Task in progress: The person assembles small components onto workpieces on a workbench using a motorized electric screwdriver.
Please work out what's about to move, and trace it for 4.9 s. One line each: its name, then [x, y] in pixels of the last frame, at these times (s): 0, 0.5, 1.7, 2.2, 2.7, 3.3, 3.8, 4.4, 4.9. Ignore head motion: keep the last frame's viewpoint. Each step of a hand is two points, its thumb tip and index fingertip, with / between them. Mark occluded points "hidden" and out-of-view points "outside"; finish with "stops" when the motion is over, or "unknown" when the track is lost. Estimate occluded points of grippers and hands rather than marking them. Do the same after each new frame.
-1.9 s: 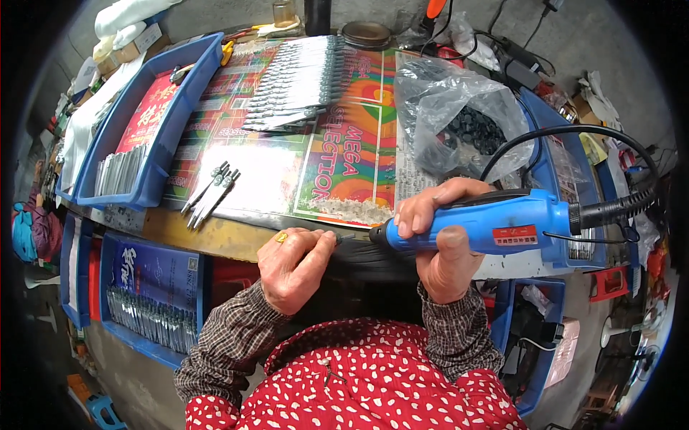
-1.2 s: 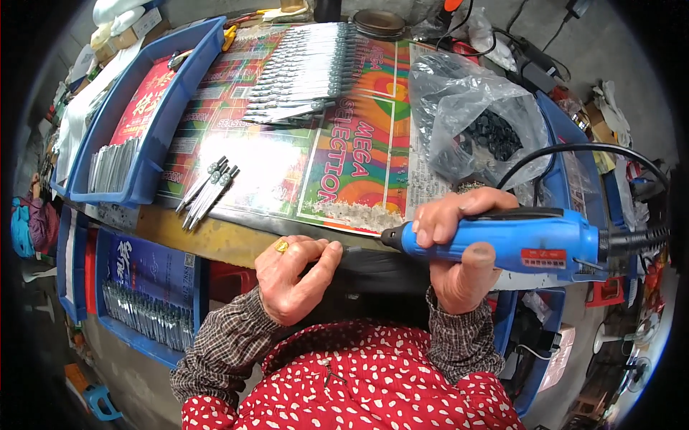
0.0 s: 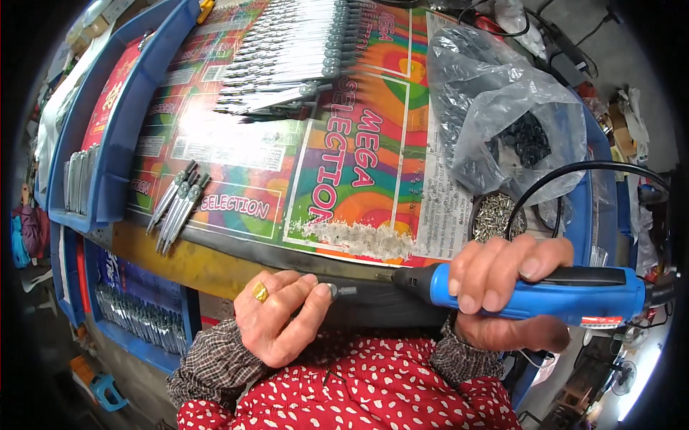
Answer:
blue electric screwdriver: [533, 293] [540, 307] [539, 354] [541, 351] [542, 359] [541, 365] [540, 371] [506, 412] outside
metal drawing compass with dark head: [332, 291] [359, 298] [374, 305] [369, 304] [365, 310] [366, 313] [350, 318] [317, 314] [329, 319]
left hand: [309, 297]/[325, 286] [338, 307]/[352, 303] [349, 309]/[361, 303] [345, 307]/[358, 301] [347, 311]/[355, 308] [347, 313]/[356, 313] [340, 319]/[345, 310] [319, 323]/[324, 309] [329, 327]/[335, 314]
right hand: [554, 341]/[537, 267] [583, 359]/[558, 273] [570, 402]/[568, 322] [574, 399]/[569, 318] [573, 403]/[565, 324] unknown

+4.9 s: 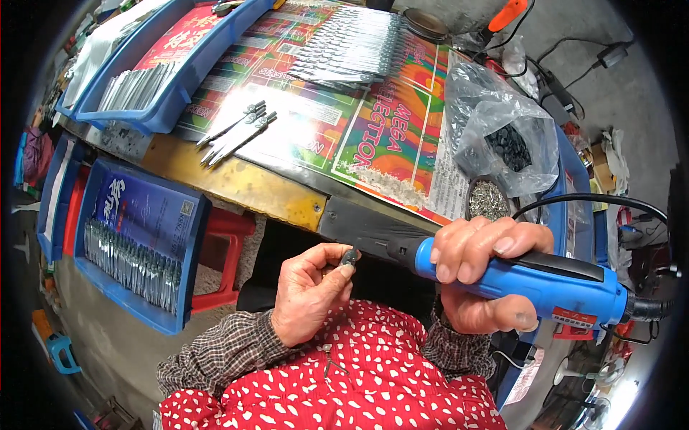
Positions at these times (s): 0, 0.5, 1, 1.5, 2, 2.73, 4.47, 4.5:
blue electric screwdriver: [519, 279] [513, 284] [510, 291] [510, 287] [506, 289] [497, 278] [483, 264] [487, 264]
metal drawing compass with dark head: [349, 259] [360, 257] [364, 256] [360, 259] [365, 251] stops
left hand: [349, 265]/[355, 256] [362, 262]/[364, 264] [364, 261]/[366, 264] [362, 265]/[365, 264] [366, 257]/[364, 263] [368, 259]/[365, 263] stops
right hand: [529, 350]/[507, 244] [514, 356]/[500, 251] [498, 373]/[503, 259] [506, 368]/[504, 254] [505, 372]/[500, 256] [472, 367]/[466, 245] [444, 356]/[431, 229] [436, 355]/[431, 226]

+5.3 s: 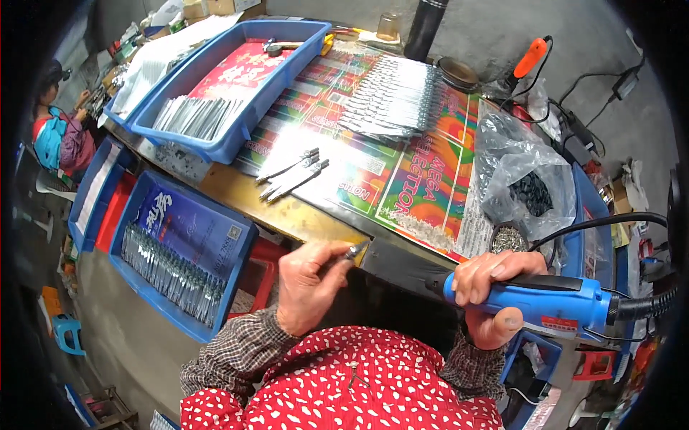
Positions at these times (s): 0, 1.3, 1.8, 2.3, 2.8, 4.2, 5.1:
blue electric screwdriver: [524, 298] [433, 280] [433, 279] [438, 279] [441, 276] [444, 266] [444, 263]
metal drawing compass with dark head: [347, 255] [380, 267] [379, 272] [381, 274] [381, 275] [309, 157] hidden
small bunch of metal drawing compasses: [294, 174] [294, 174] [294, 174] [294, 174] [294, 174] [308, 166] [316, 168]
left hand: [347, 260]/[348, 249] [381, 283]/[382, 260] [380, 288]/[379, 261] [381, 291]/[380, 267] [379, 289]/[381, 266] [313, 180]/[291, 158] [317, 180]/[305, 163]
right hand: [506, 330]/[507, 263] [390, 294]/[399, 286] [390, 300]/[398, 290] [394, 301]/[404, 293] [396, 302]/[405, 294] [403, 284]/[412, 269] [406, 282]/[418, 263]

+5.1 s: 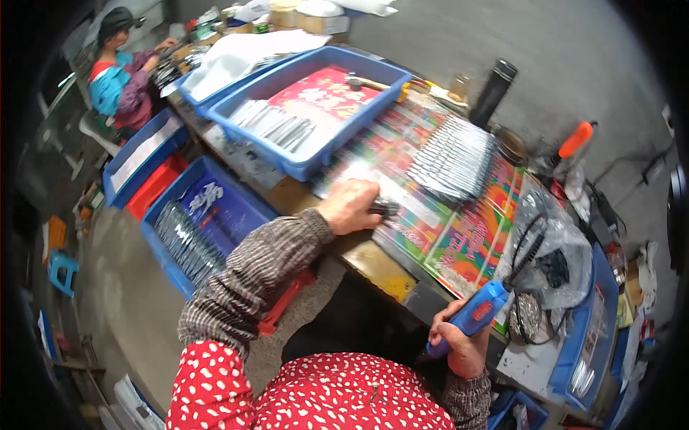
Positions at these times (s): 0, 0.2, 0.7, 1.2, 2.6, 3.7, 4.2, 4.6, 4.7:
small bunch of metal drawing compasses: [379, 207] [395, 212] [395, 209] [195, 208] [177, 212] [178, 212] hidden hidden hidden
left hand: [376, 219]/[369, 200] [383, 221]/[383, 202] [379, 213]/[385, 202] [197, 218]/[198, 210] [177, 221]/[176, 215] [173, 211]/[176, 206] [175, 220]/[174, 212] [171, 213]/[171, 205] [169, 211]/[168, 204]
right hand: [438, 325]/[451, 311] [445, 326]/[460, 307] [453, 321]/[458, 303] [455, 318]/[464, 304] [457, 318]/[466, 300] [456, 317]/[465, 304] [450, 321]/[459, 310] [453, 327]/[464, 313] [453, 325]/[459, 316]

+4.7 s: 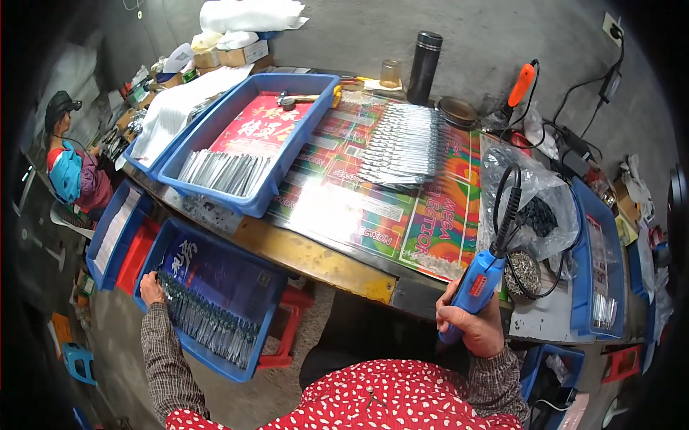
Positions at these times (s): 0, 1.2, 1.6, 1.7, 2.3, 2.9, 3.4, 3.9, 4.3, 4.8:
blue electric screwdriver: [475, 290] [540, 282] [541, 281] [540, 280] [551, 277] [560, 260] [548, 247] [554, 265] [552, 269] [553, 263]
metal drawing compass with dark head: hidden [408, 186] [419, 181] [419, 181] [418, 177] [417, 176] [421, 225] [445, 284] [443, 288] [450, 284]
left hand: [156, 280]/[153, 273] [391, 197]/[393, 187] [409, 187]/[406, 177] [409, 187]/[405, 177] [408, 182]/[406, 176] [416, 185]/[415, 172] [420, 233]/[424, 221] [433, 293]/[442, 285] [431, 294]/[436, 289] [432, 291]/[444, 280]
right hand: [443, 310]/[448, 299] [499, 300]/[510, 277] [505, 296]/[513, 274] [504, 296]/[512, 274] [515, 291]/[522, 271] [541, 251]/[546, 238] [533, 235]/[537, 223] [566, 264]/[548, 241] [581, 276]/[552, 248] unknown

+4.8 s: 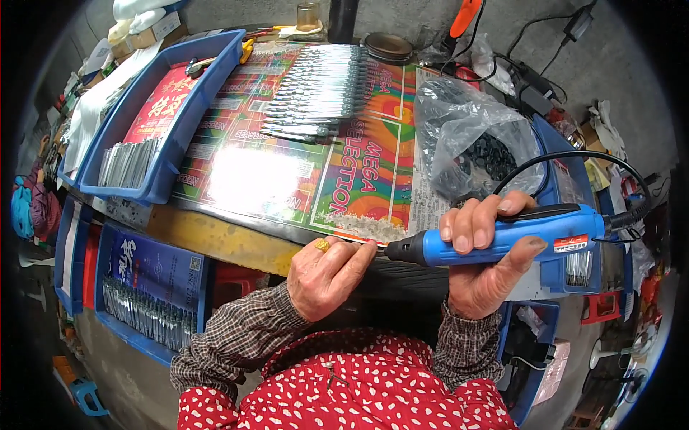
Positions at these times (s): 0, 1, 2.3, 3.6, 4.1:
blue electric screwdriver: [511, 225] [514, 208] [512, 244] hidden [514, 249]
left hand: [358, 258]/[368, 245] [352, 269]/[366, 258] [355, 269]/[364, 260] [360, 262]/[367, 247] [354, 265]/[368, 248]

